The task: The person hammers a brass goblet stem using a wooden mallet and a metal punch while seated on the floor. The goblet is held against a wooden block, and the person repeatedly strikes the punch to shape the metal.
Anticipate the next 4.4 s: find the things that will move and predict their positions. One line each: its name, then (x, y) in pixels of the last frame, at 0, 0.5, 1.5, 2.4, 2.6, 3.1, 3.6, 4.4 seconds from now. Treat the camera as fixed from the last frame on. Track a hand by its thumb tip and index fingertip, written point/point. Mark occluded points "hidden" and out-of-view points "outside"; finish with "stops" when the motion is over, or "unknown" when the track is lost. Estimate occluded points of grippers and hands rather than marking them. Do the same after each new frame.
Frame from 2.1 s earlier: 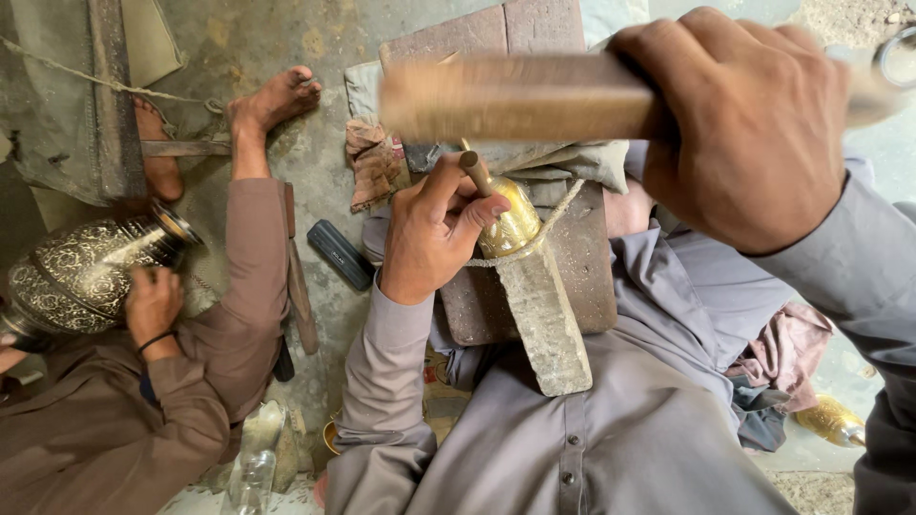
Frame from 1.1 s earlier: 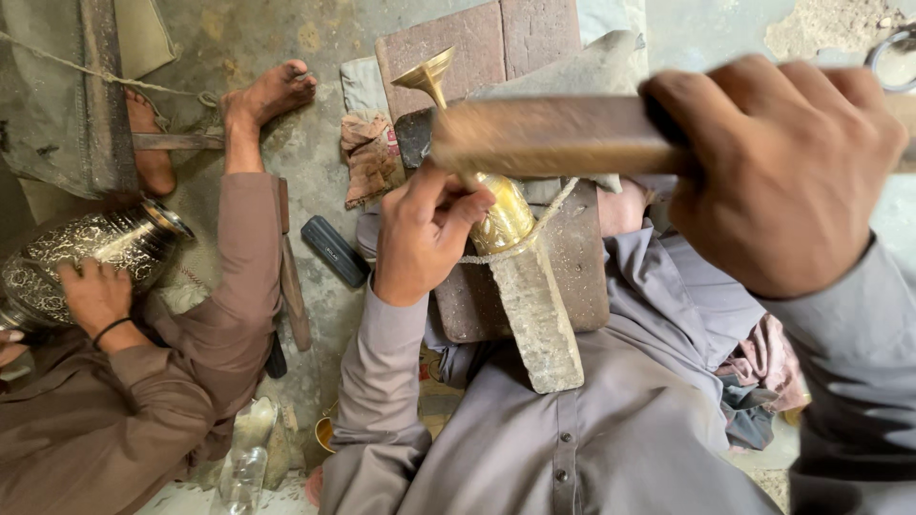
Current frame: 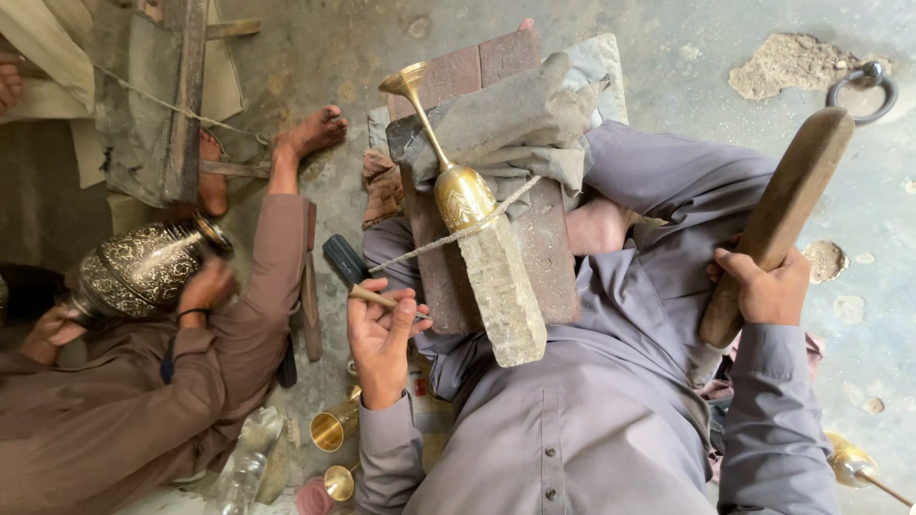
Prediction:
wooden mallet stick: (779, 222) (774, 223) (540, 134) (519, 114) (517, 110) (512, 124) (516, 138) (536, 122)
metal punch: (384, 300) (421, 200) (447, 195) (446, 197) (446, 197) (446, 200) (449, 206) (453, 187)
left hand: (406, 302)/(385, 284) (452, 208)/(431, 195) (463, 201)/(450, 187) (466, 208)/(449, 185) (467, 210)/(448, 186) (466, 211)/(450, 190) (469, 212)/(454, 197) (474, 207)/(458, 185)
right hand: (724, 252)/(732, 245) (719, 250)/(738, 249) (556, 138)/(542, 109) (539, 156)/(523, 114) (529, 148)/(512, 108) (536, 154)/(518, 111) (547, 146)/(521, 111) (542, 144)/(547, 104)

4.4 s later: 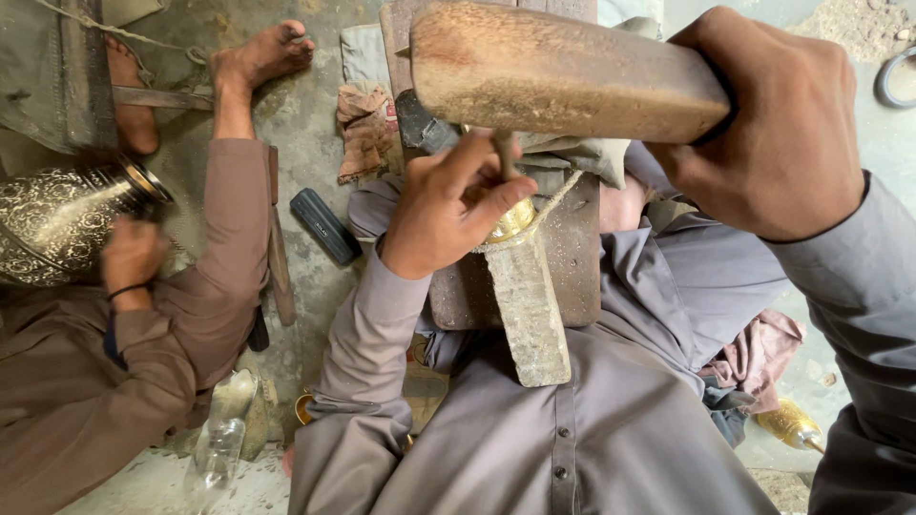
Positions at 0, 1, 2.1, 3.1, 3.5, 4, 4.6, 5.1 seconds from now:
wooden mallet stick: (651, 89) (649, 65) (632, 73) (625, 98) (612, 104) (595, 95) stops
metal punch: (505, 154) (506, 161) (504, 157) (493, 169) (487, 171) (481, 166) (476, 159) (468, 171)
left hand: (531, 183)/(511, 152) (523, 188)/(507, 155) (524, 187)/(510, 150) (514, 194)/(494, 159) (506, 190)/(489, 162) (501, 192)/(484, 164) (501, 185)/(486, 167) (487, 191)/(477, 170)
right hand: (649, 119)/(679, 67) (625, 109)/(626, 60) (651, 106)/(654, 50) (663, 142)/(645, 45) (675, 116)/(647, 61) (654, 76)/(629, 58) (657, 72)/(649, 59) (634, 75)/(626, 45)

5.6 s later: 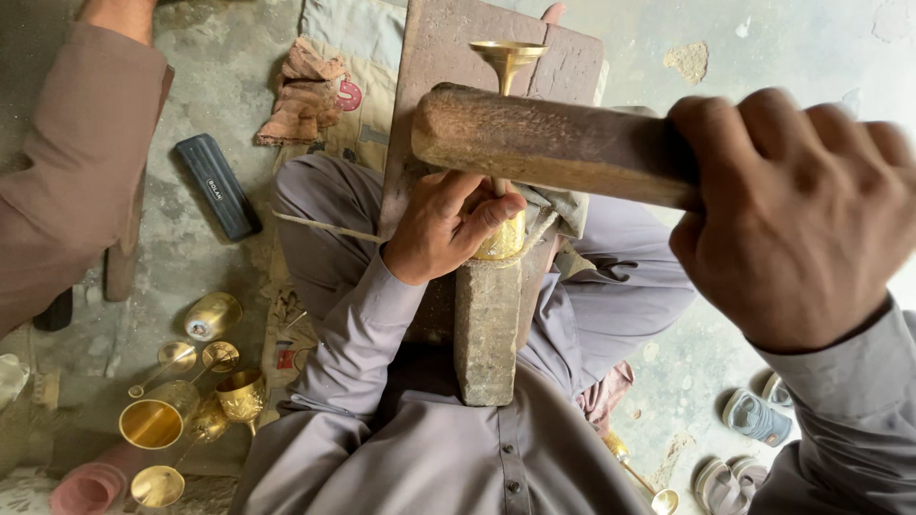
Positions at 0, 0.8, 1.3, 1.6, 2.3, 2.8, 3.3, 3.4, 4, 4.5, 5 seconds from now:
wooden mallet stick: (658, 160) (647, 149) (653, 152) (713, 156) (706, 108) (645, 97) (637, 87) (647, 104) (634, 99) (657, 126) (667, 137)
metal punch: (499, 187) (490, 190) (474, 177) (380, 172) (473, 152) (476, 156) (462, 146) (463, 157) (464, 164) (465, 167) (481, 176)
left hand: (520, 204)/(508, 183) (515, 205)/(502, 194) (485, 191)/(476, 169) (409, 178)/(387, 159) (502, 171)/(482, 145) (502, 174)/(477, 140) (492, 170)/(467, 147) (488, 173)/(469, 153) (498, 179)/(474, 169) (499, 184)/(475, 179) (505, 184)/(477, 178)
right hand: (716, 153)/(701, 128) (706, 146)/(695, 98) (707, 163)/(698, 132) (738, 175)/(768, 134) (776, 154)/(755, 92) (714, 122)/(687, 95) (757, 124)/(692, 59) (759, 122)/(689, 56) (738, 134)/(699, 89) (733, 133)/(714, 114) (735, 143)/(716, 115)

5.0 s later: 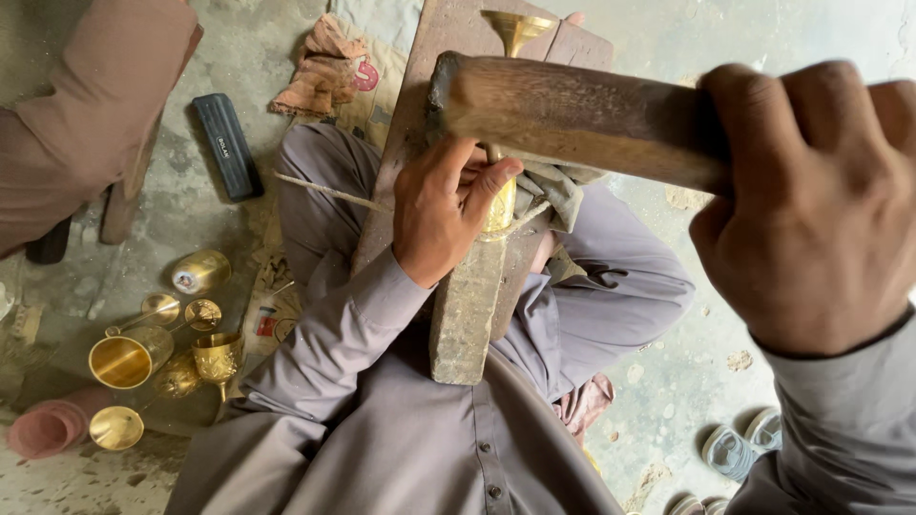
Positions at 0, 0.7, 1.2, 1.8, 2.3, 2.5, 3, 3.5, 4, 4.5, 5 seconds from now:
wooden mallet stick: (680, 136) (679, 132) (693, 150) (710, 154) (711, 171) (723, 171) (704, 185) (709, 172) (707, 225) (646, 290) (732, 244)
metal punch: (492, 154) (506, 152) (513, 164) (525, 160) (530, 171) (537, 163) (537, 175) (547, 175) (539, 142) (558, 129) (581, 164)
left hand: (516, 165)/(488, 157) (526, 169)/(506, 151) (535, 174)/(517, 137) (541, 184)/(522, 156) (544, 188)/(530, 154) (551, 184)/(534, 157) (551, 192)/(529, 165) (556, 195)/(548, 163) (545, 164)/(536, 136) (552, 175)/(549, 132) (566, 210)/(587, 153)
right hand: (745, 148)/(730, 117) (765, 151)/(743, 110) (768, 162)/(747, 114) (773, 181)/(762, 143) (778, 196)/(771, 155) (781, 209)/(781, 179) (774, 225)/(777, 180) (763, 214)/(751, 183) (755, 247)/(752, 221) (598, 316)/(622, 292) (666, 280)/(710, 245)

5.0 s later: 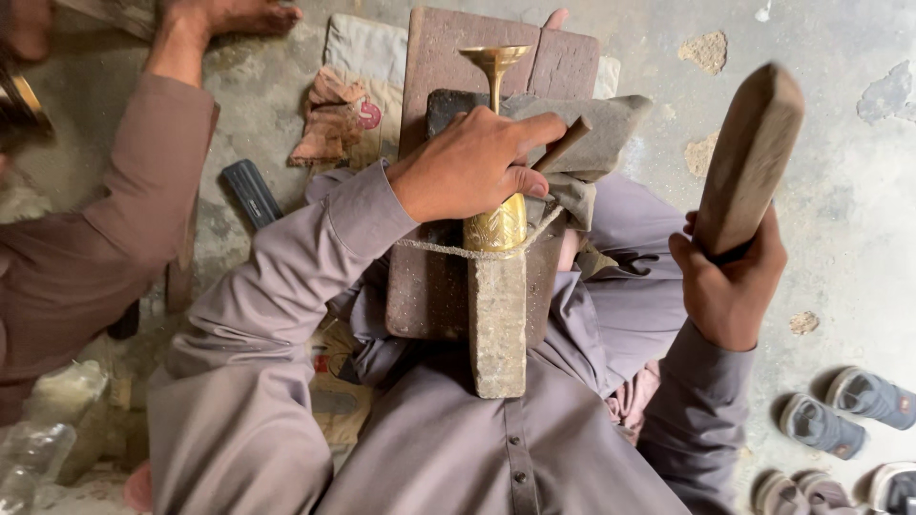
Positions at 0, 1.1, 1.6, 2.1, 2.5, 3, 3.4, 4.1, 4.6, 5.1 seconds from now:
wooden mallet stick: (740, 186) (711, 198) (723, 188) (724, 180) (719, 180) (713, 180) (686, 179) (693, 180) (698, 167) (684, 170)
metal punch: (557, 149) (563, 157) (556, 155) (554, 155) (549, 159) (543, 161) (535, 160) (528, 170) (520, 170) (510, 168)
left hand: (554, 194)/(561, 138) (559, 194)/(560, 149) (554, 192)/(555, 147) (552, 192)/(550, 148) (548, 192)/(546, 149) (543, 193)/(544, 148) (530, 186)/(533, 150) (529, 197)/(531, 150) (525, 196)/(524, 154) (514, 189)/(514, 153)
right hand: (682, 239)/(718, 193) (731, 221)/(732, 193) (735, 224)/(738, 191) (734, 220)/(750, 175) (745, 212)/(746, 175) (719, 221)/(737, 173) (740, 219)/(733, 173) (733, 207)/(729, 167) (736, 195)/(732, 163) (749, 192)/(739, 163)

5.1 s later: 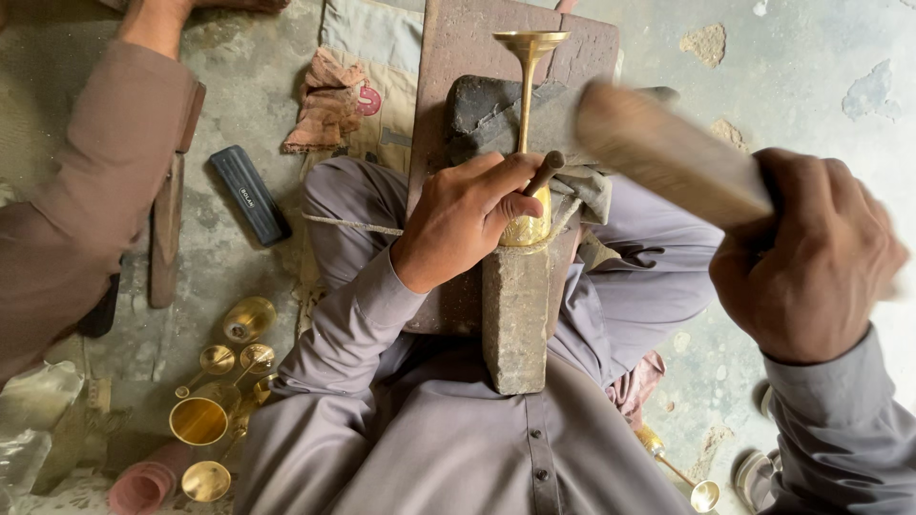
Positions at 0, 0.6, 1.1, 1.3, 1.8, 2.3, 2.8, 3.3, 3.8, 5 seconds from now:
wooden mallet stick: (716, 183) (713, 174) (701, 160) (685, 170) (683, 186) (722, 269) (686, 291) (707, 363) outside (783, 321)
metal punch: (541, 175) (535, 178) (523, 179) (522, 188) (513, 190) (383, 225) hidden hidden hidden hidden
engraved brass goblet: (522, 179) (522, 179) (522, 179) (522, 179) (522, 179) (522, 179) (506, 143) (528, 134) (539, 108) (559, 89)
left hand: (542, 197)/(549, 160) (541, 205)/(536, 169) (538, 209)/(523, 176) (540, 212)/(518, 182) (535, 213)/(506, 196) (406, 233)/(405, 221) (520, 205)/(466, 143) (529, 178)/(489, 128) (506, 234)/(475, 172) (550, 174)/(499, 109)
right hand: (780, 210)/(775, 181) (776, 199)/(763, 171) (766, 185)/(755, 156) (761, 191)/(747, 153) (758, 209)/(740, 174) (685, 291)/(702, 280) (656, 292)/(655, 290) (669, 378)/(662, 351) (721, 447)/(714, 420) (799, 289)/(791, 289)

